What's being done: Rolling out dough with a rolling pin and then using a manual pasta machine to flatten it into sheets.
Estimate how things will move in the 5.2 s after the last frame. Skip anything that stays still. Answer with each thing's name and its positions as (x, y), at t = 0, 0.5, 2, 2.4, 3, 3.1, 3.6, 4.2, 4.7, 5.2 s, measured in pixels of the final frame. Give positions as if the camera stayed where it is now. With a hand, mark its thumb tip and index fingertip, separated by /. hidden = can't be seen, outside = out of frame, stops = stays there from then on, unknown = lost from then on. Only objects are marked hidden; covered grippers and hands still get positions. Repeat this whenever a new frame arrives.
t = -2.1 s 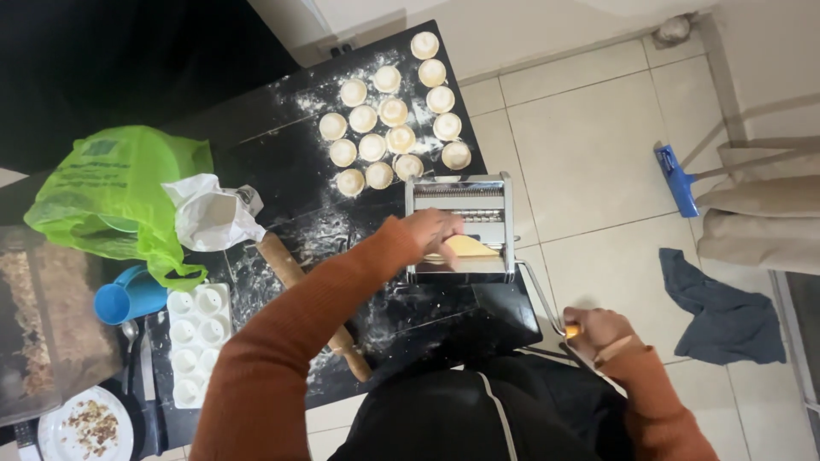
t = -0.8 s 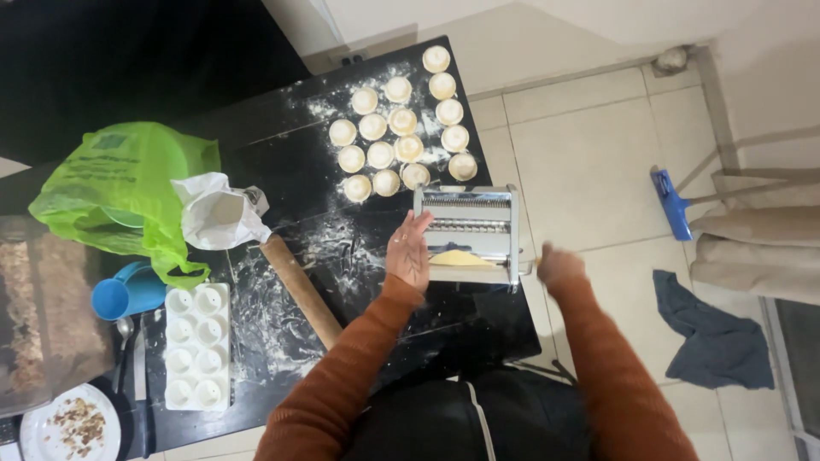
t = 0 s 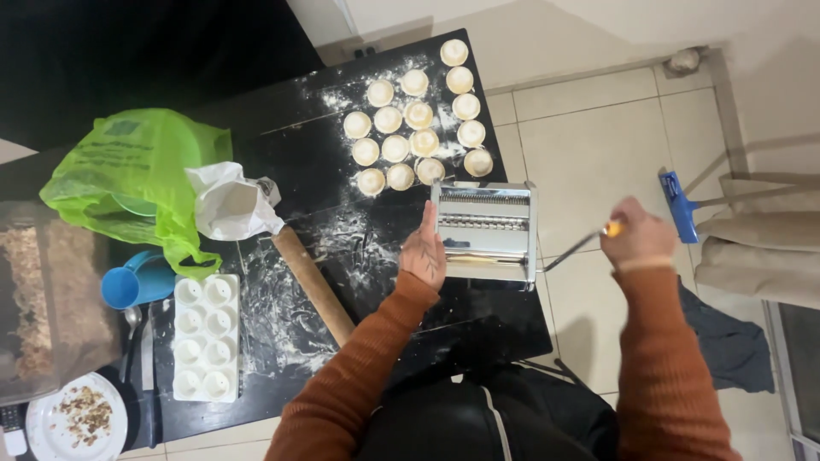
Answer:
yellow pasta dough sheet: (477, 259) hidden hidden hidden hidden hidden hidden hidden hidden (469, 299)
pasta machine crank with orange grip: (592, 238) (544, 276) (594, 289) (596, 283) (593, 266) (592, 252) (565, 211) (573, 219) stops
left hand: (438, 234)/(429, 203) (433, 237)/(430, 213) (410, 236)/(410, 243) (406, 238)/(410, 240) (398, 255)/(404, 255) (410, 271)/(411, 267) (451, 296)/(443, 278) (463, 282)/(454, 272) (468, 273)/(468, 250) (463, 295)/(462, 279)
right hand: (610, 220)/(616, 216) (557, 278)/(560, 274) (597, 293)/(653, 262) (601, 275)/(648, 244) (619, 253)/(644, 222) (626, 243)/(642, 213) (589, 225)/(610, 183) (490, 277)/(500, 263) (489, 279)/(496, 269) (490, 295)/(503, 282)

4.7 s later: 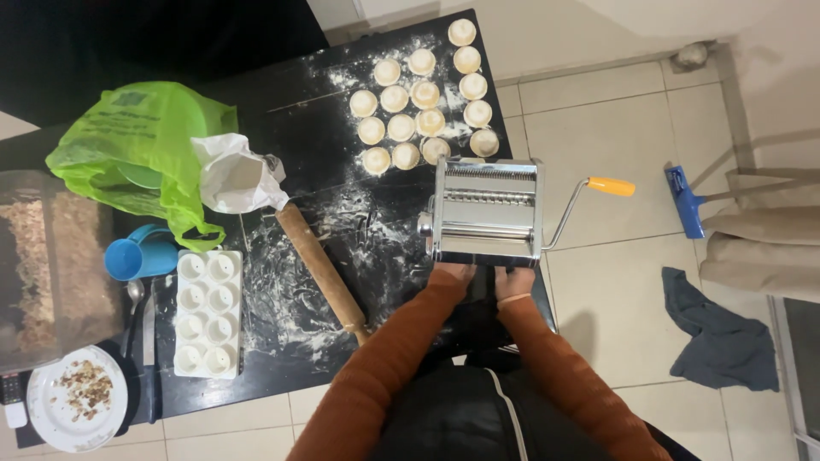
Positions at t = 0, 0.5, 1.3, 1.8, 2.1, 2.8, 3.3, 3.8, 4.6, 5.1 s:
yellow pasta dough sheet: hidden (480, 273) (483, 271) (485, 273) (477, 277) (488, 286) (490, 318) (434, 295) (415, 271) (407, 269)
left hand: (477, 252)/(477, 229) (473, 270)/(473, 253) (471, 282)/(470, 264) (465, 283)/(468, 275) (466, 305)/(471, 303) (469, 293)/(477, 268) (482, 334)/(495, 320) (430, 293)/(436, 278) (353, 229)/(349, 231) (369, 231)/(359, 211)
right hand: (498, 259)/(505, 249) (500, 272)/(512, 261) (493, 266)/(490, 260) (495, 268)/(490, 261) (488, 301)/(493, 274) (494, 311)/(478, 300) (515, 337)/(496, 323) (449, 273)/(420, 247) (480, 292)/(491, 275) (474, 300)/(485, 292)

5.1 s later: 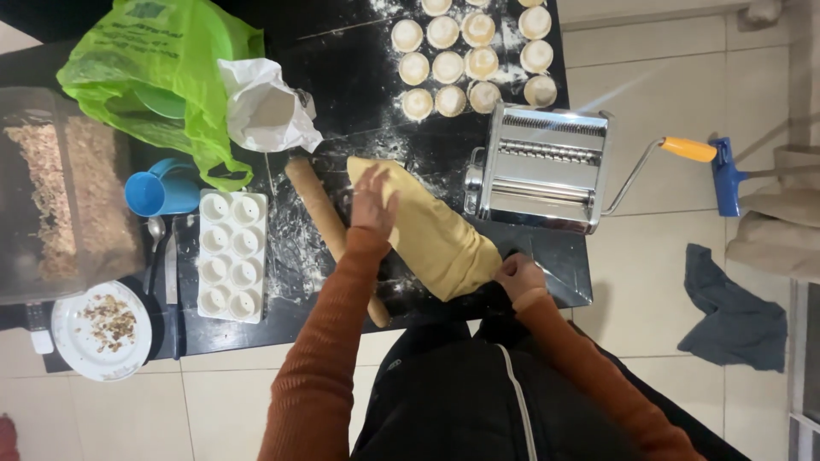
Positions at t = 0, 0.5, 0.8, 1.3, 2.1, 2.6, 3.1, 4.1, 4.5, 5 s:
yellow pasta dough sheet: (430, 236) (433, 235) (433, 236) (436, 238) (459, 247) (469, 247) (470, 246) (453, 237) stops
left hand: (395, 192)/(387, 171) (391, 163)/(363, 147) (397, 188)/(383, 184) (403, 187)/(386, 172) (410, 204)/(401, 201) (410, 199)/(409, 196) (389, 196)/(380, 198) (532, 301)/(536, 261) (523, 300)/(536, 258) (506, 285)/(532, 260)
right hand: (495, 272)/(506, 265) (497, 276)/(509, 267) (498, 275)/(506, 270) (493, 279)/(500, 270) (526, 252)/(537, 246) (552, 251)/(552, 249) (587, 254)/(584, 258) (572, 269)/(570, 269) (555, 274)/(564, 271) (570, 283)/(573, 272)

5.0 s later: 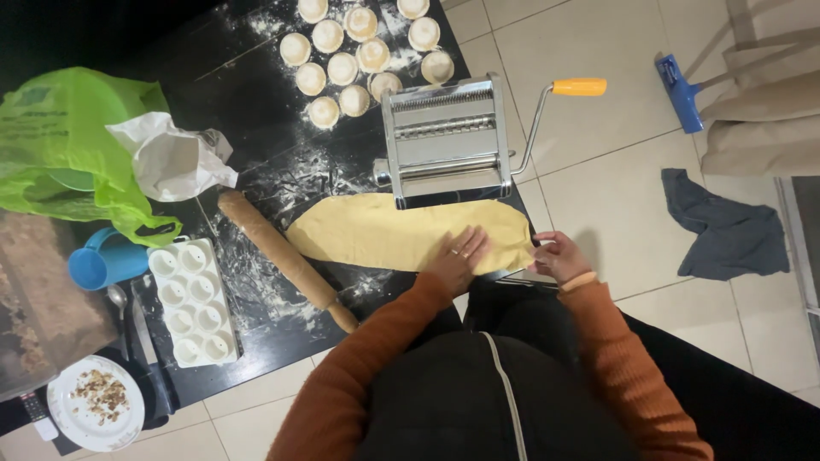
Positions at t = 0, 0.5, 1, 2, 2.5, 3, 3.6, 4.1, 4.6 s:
yellow pasta dough sheet: (410, 233) (407, 234) (415, 239) (392, 266) (375, 271) (390, 194) (404, 75) (413, 106) (419, 135)
left hand: (470, 269)/(488, 239) (479, 285)/(487, 253) (314, 225)/(290, 208) (318, 256)/(313, 254) (348, 231)/(360, 220) (410, 243)/(425, 217) (405, 83)/(438, 100) (397, 81)/(438, 97) (408, 55)/(442, 63)
right hand: (533, 250)/(535, 239) (523, 235)/(534, 233) (529, 235)/(537, 231) (343, 263)/(324, 248) (329, 288)/(340, 276) (345, 160)/(335, 153) outside outside (501, 35)/(480, 59)

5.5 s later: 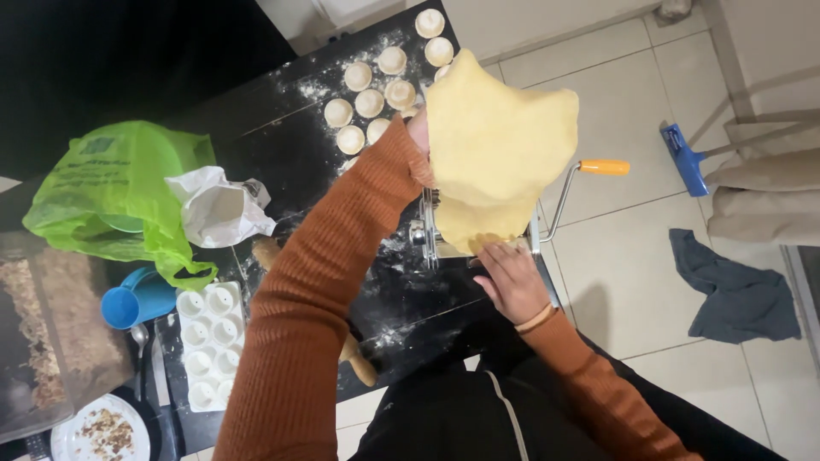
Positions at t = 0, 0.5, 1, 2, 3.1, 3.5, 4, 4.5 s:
yellow pasta dough sheet: (497, 154) (490, 149) (489, 148) (494, 156) (492, 161) (480, 160) (488, 160) (482, 153)
pasta machine crank with orange grip: (577, 166) (577, 166) (577, 166) (563, 184) (545, 242) (552, 265) (547, 255) (549, 252)
left hand: (419, 152)/(448, 159) (381, 163)/(415, 171) (452, 86)/(491, 98) (454, 92)/(489, 101) (457, 111)/(488, 116) (457, 115)/(492, 120) (455, 113)/(486, 120) (453, 99)/(485, 107)
right hand: (476, 279)/(480, 250) (480, 264)/(485, 248) (473, 254)/(485, 236) (575, 192)/(585, 155) (551, 240)/(551, 235) (552, 269)/(559, 268) (553, 265)/(554, 253) (506, 202)/(507, 188)

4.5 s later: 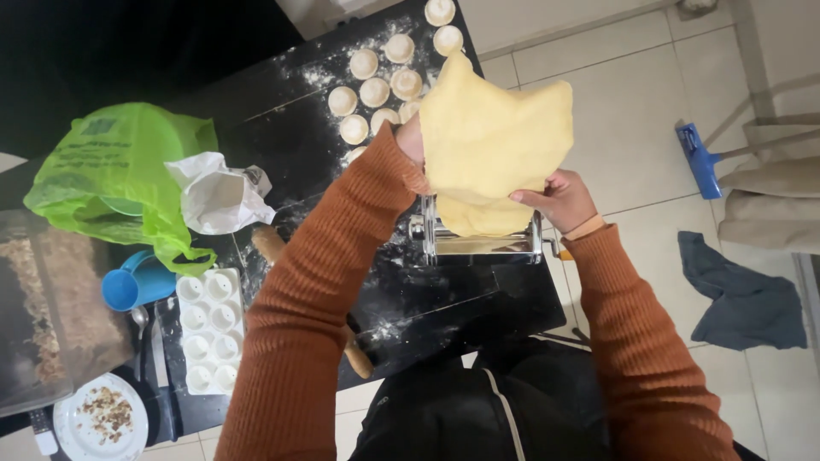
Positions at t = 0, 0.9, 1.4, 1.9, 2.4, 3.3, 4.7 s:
yellow pasta dough sheet: (493, 147) (488, 153) (482, 155) (481, 159) (477, 164) (483, 162) (471, 171)
pasta machine crank with orange grip: (557, 251) (557, 264) (600, 302) (569, 184) (558, 282) (565, 182) (576, 185)
left hand: (465, 90)/(498, 99) (460, 87)/(496, 102) (461, 108)/(500, 117) (452, 99)/(486, 112) (460, 102)/(497, 119) (460, 96)/(492, 114) (452, 123)/(484, 147)
right hand: (515, 198)/(517, 183) (566, 273)/(563, 260) (617, 289)/(630, 310) (587, 165)/(590, 171) (565, 290)/(565, 291) (575, 169)/(572, 174) (582, 166)/(594, 169)

